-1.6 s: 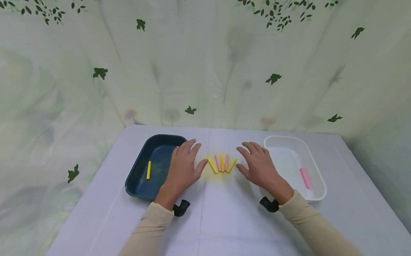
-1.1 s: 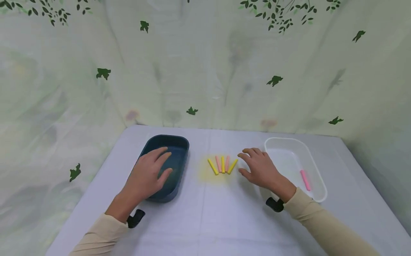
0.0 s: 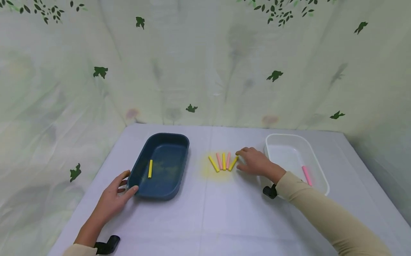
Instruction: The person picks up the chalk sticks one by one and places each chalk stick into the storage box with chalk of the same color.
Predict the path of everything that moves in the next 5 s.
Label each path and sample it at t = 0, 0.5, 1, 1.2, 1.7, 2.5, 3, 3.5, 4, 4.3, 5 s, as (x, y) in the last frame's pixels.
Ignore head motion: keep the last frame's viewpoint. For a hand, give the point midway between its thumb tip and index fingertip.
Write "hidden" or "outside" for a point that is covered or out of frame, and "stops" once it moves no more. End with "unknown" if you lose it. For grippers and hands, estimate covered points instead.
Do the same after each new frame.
yellow chalk stick: (233, 164) (233, 164) (233, 163) (233, 163) (233, 163) (205, 141) (173, 154) (177, 163) (180, 166) stops
right hand: (231, 161) (229, 160) (228, 162) (227, 162) (228, 165) (198, 145) (166, 155) (171, 166) (175, 170) (176, 170) (175, 165)

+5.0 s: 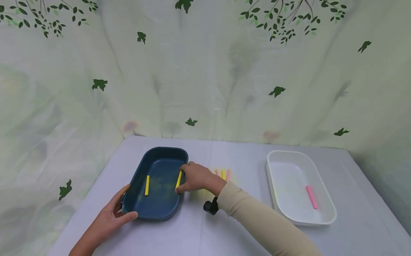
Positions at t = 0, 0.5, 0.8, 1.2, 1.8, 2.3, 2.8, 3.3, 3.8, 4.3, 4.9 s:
yellow chalk stick: (179, 179) (179, 180) (178, 180) (158, 180) stops
yellow chalk stick: (223, 175) (223, 175) (223, 175) (223, 175) (223, 175) (223, 175) (224, 176) (224, 176) (223, 170) (202, 163) (183, 174)
right hand: (173, 180) (172, 179) (171, 180) (173, 176) (218, 167) (218, 175) (217, 176) (217, 178) (216, 171) (195, 164) (175, 174)

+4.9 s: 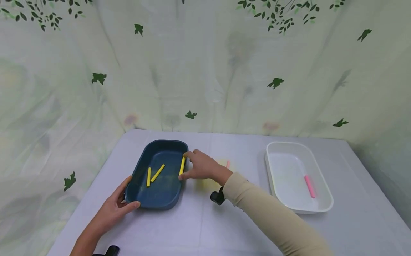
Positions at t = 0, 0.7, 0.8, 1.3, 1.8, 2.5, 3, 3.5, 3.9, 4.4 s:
yellow chalk stick: (182, 166) (179, 171) (180, 171) (180, 170) (159, 174) stops
right hand: (175, 167) (174, 171) (173, 171) (173, 170) (176, 167) (210, 170) (214, 166) (207, 172) stops

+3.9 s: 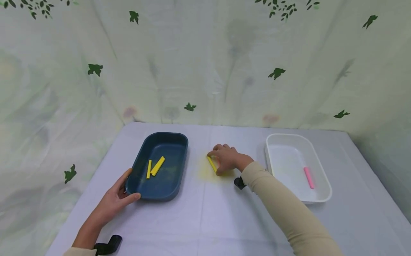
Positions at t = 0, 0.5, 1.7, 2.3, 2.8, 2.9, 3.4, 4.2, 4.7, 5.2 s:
yellow chalk stick: (212, 164) (212, 165) (209, 141) (202, 139) (183, 153) (181, 155) (178, 161) (179, 163) (180, 163) (161, 168)
right hand: (207, 164) (205, 165) (203, 141) (194, 139) (177, 153) (175, 156) (172, 162) stops

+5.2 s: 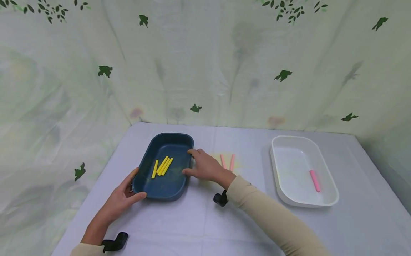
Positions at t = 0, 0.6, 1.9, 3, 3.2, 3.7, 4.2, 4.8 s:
right hand: (180, 161) (189, 162) (234, 164) (270, 167) (281, 166) (309, 169) (325, 180) (319, 186)

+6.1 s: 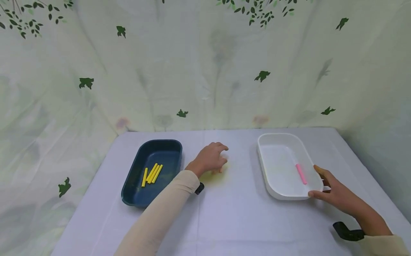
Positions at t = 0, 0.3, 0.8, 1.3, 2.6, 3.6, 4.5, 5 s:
pale pink chalk stick: (221, 165) (221, 165) (222, 164) (222, 158) (271, 157) (268, 160) (294, 165) (294, 165)
left hand: (220, 154) (217, 161) (217, 163) (216, 157) (266, 157) (262, 159) stops

